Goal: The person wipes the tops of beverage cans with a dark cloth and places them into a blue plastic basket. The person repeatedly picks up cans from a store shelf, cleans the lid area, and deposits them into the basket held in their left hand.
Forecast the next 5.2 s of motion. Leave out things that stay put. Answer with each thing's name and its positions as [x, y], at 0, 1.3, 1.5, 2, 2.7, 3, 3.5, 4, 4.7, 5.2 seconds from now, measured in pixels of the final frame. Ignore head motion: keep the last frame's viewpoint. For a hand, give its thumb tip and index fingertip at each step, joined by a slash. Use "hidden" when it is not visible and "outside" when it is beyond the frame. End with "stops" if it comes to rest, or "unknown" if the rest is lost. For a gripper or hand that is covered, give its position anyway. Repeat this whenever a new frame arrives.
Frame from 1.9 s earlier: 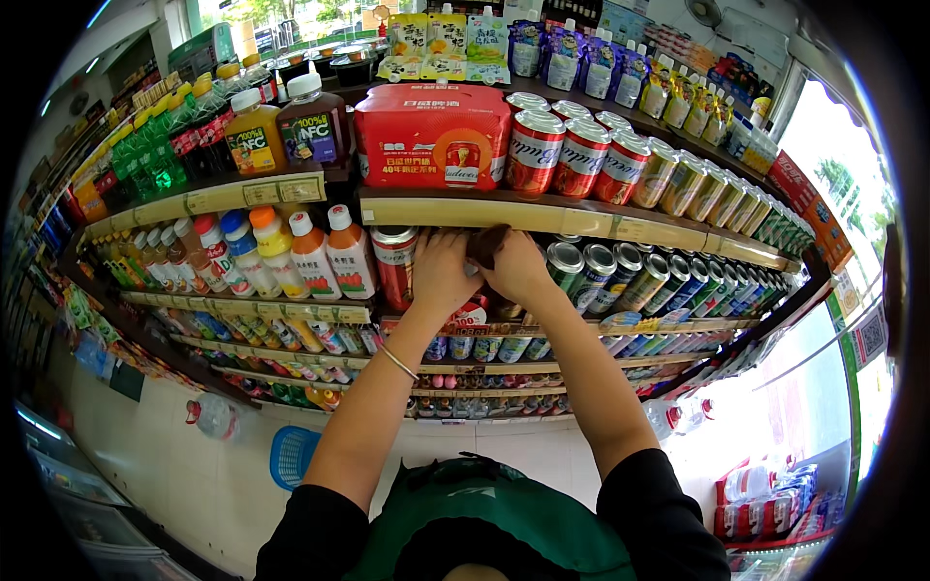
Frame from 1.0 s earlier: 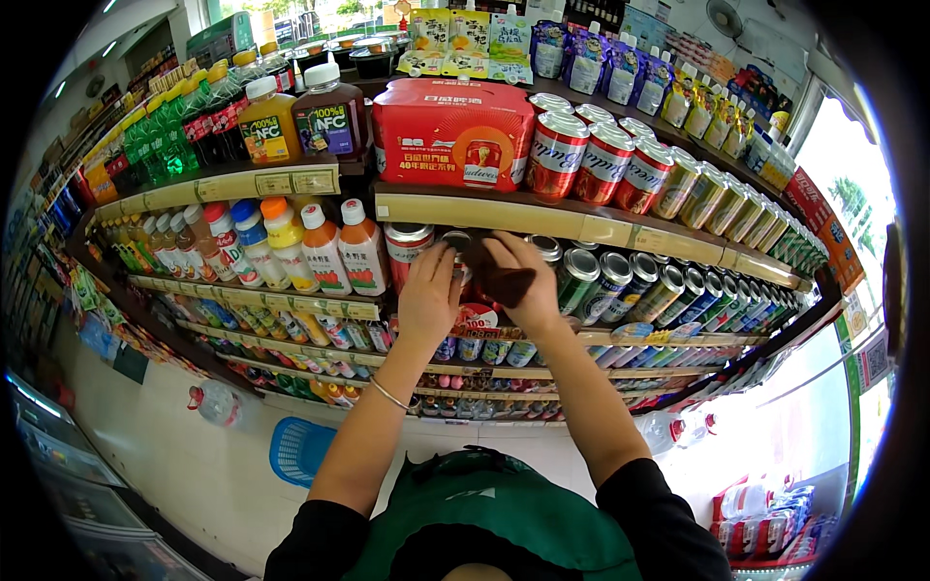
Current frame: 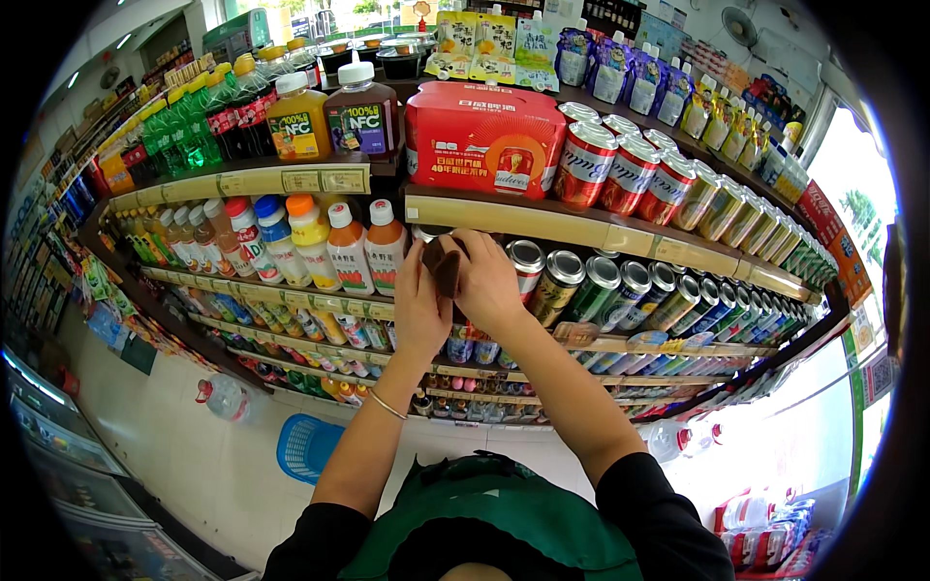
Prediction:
dark brown cloth: [443, 266] [617, 292] [600, 281] [587, 283] [610, 282] [617, 287] [646, 286] [667, 299] [674, 331] [606, 421]
left hand: [444, 287]/[431, 250] [545, 293]/[548, 265] [582, 294]/[587, 259] [568, 292]/[579, 254] [601, 292]/[612, 249] [597, 291]/[608, 254] [626, 302]/[633, 261] [622, 299]/[635, 265] [642, 349]/[646, 322] [590, 405]/[604, 395]
right hand: [450, 269]/[446, 243] [619, 296]/[636, 270] [607, 299]/[616, 260] [600, 300]/[600, 270] [623, 292]/[619, 271] [630, 291]/[631, 273] [654, 296]/[662, 266] [674, 302]/[677, 274] [674, 340]/[685, 311] [619, 432]/[625, 399]

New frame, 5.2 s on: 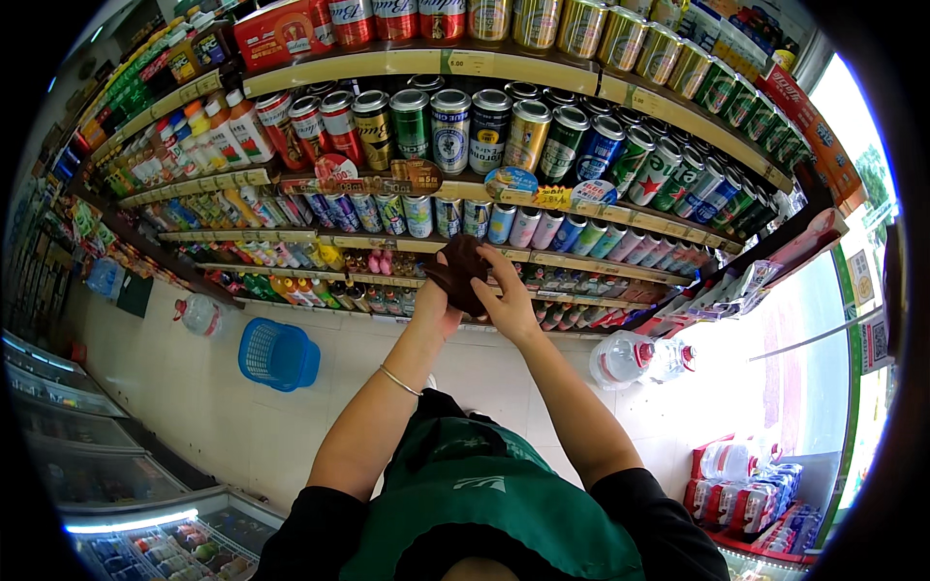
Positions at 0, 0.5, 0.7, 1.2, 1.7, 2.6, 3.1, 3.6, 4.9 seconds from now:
dark brown cloth: [461, 273] [479, 295] [440, 295] [399, 286] [400, 281] [406, 257] [418, 254] [401, 246] [420, 246]
left hand: [439, 252]/[465, 247] [471, 286]/[477, 273] [436, 288]/[431, 268] [366, 252]/[398, 251] [364, 243]/[390, 234] [333, 220]/[382, 224] [378, 219]/[368, 186] [349, 219]/[356, 207] [340, 209]/[363, 209]
right hand: [472, 285]/[480, 247] [494, 272]/[487, 258] [473, 273]/[450, 260] [428, 274]/[427, 259] [431, 264]/[417, 268] [465, 211]/[451, 201] [462, 201]/[450, 196] [430, 222]/[424, 205] [486, 261]/[471, 226]

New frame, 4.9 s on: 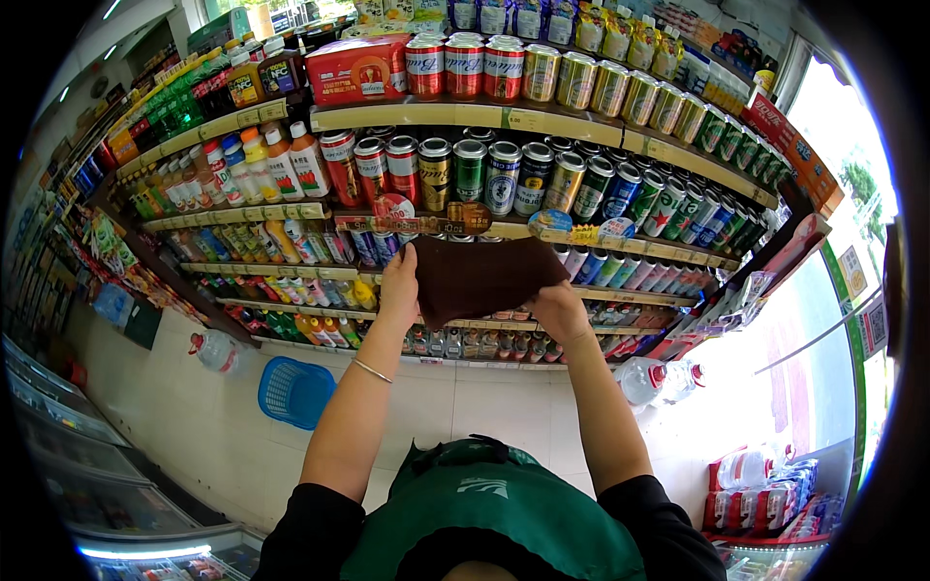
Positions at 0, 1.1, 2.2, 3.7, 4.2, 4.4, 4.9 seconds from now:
dark brown cloth: [485, 277] [471, 300] [468, 296] [463, 317] [473, 340] stops
left hand: [409, 244]/[427, 246] [410, 265]/[416, 261] [407, 275]/[409, 256] [440, 301]/[440, 280] [447, 342]/[453, 325] [450, 354]/[452, 336] [451, 324]/[455, 318]
right hand: [546, 287]/[529, 259] [529, 267]/[521, 255] [537, 273]/[542, 247] [495, 319]/[497, 303] [495, 341]/[494, 311] [493, 356]/[492, 329] [504, 317]/[490, 316]

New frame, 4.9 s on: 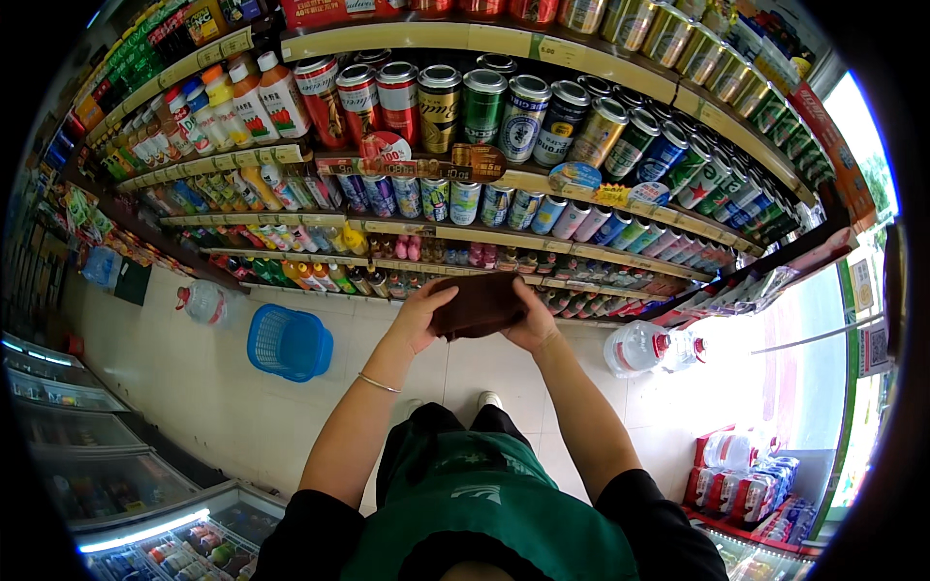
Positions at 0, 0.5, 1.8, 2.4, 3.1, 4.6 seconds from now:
dark brown cloth: [477, 305] [429, 302] [314, 351] [388, 345] [477, 341] [468, 227]
blue plastic basket: [289, 343] [289, 343] [288, 343] [345, 348] [430, 341] [423, 314]
left hand: [451, 288]/[456, 279] [415, 299]/[427, 292] [324, 365]/[319, 361] [373, 358]/[379, 361] [400, 350]/[386, 345] [456, 223]/[449, 200]
right hand: [513, 283]/[496, 279] [444, 299]/[432, 296] [320, 359]/[314, 353] [392, 355]/[393, 351] [480, 346]/[479, 342] [469, 229]/[469, 197]

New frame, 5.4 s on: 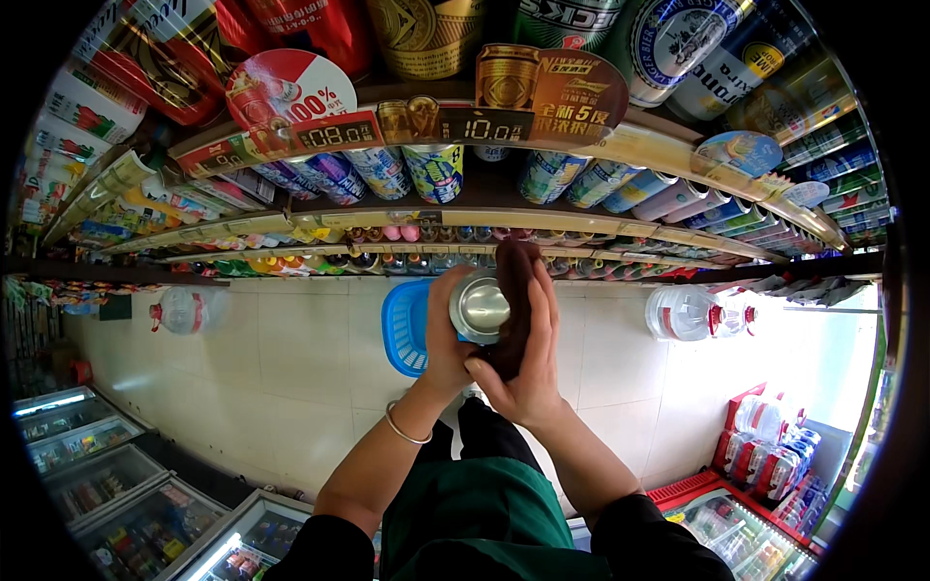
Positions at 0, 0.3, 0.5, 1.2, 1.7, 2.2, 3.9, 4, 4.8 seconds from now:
dark brown cloth: [513, 308] [470, 281] [420, 304] [442, 324] [423, 333] [429, 340] [476, 314] [476, 310] [464, 196]
pale blue and green drink can: [481, 306] [459, 309] [455, 287] [426, 337] [428, 359] [400, 319] [451, 318] stops
left hand: [512, 324]/[466, 267] [496, 328]/[465, 272] [477, 325]/[452, 275] [455, 353]/[424, 299] [460, 370]/[439, 327] [380, 300]/[408, 290] [452, 318]/[441, 291] [450, 315]/[440, 290] [424, 188]/[411, 157]
right hand: [486, 351]/[539, 273] [464, 313]/[457, 277] [435, 366]/[408, 350] [465, 337]/[459, 314] [414, 336]/[416, 319] [433, 382]/[418, 345] [479, 308]/[478, 295] [480, 305]/[479, 292] [422, 172]/[487, 117]

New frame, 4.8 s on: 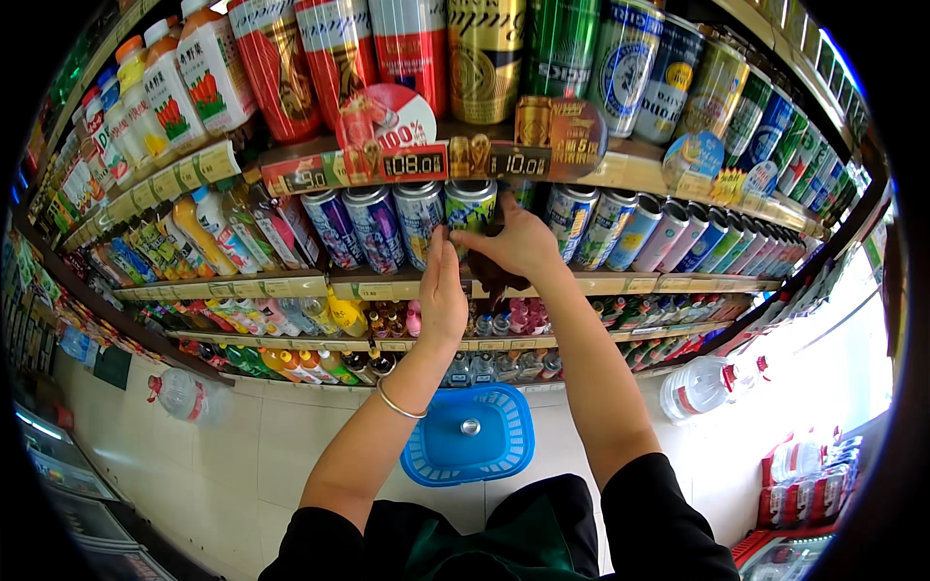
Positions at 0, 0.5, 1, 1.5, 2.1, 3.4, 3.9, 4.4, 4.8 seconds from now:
dark brown cloth: [491, 264] [507, 274] [461, 240] [467, 288] [508, 294] [492, 424] [462, 443] [460, 440] [466, 416]
lime green and navy drink can: [469, 212] [477, 248] [463, 336] [472, 356] hidden [465, 416] [451, 440] [447, 430] hidden
left hand: [458, 256]/[444, 233] [480, 277]/[452, 216] [494, 357]/[475, 301] [505, 388]/[471, 315] [530, 389]/[508, 329] [476, 437]/[456, 396] [450, 454]/[442, 434] [454, 445]/[438, 427] [454, 421]/[455, 400]
right hand: [458, 238]/[506, 199] [470, 277]/[502, 217] [492, 327]/[484, 260] [490, 310]/[466, 238] [486, 383]/[460, 333] [468, 439]/[477, 388] [456, 451]/[456, 426] [454, 445]/[456, 421] [454, 406]/[456, 392]

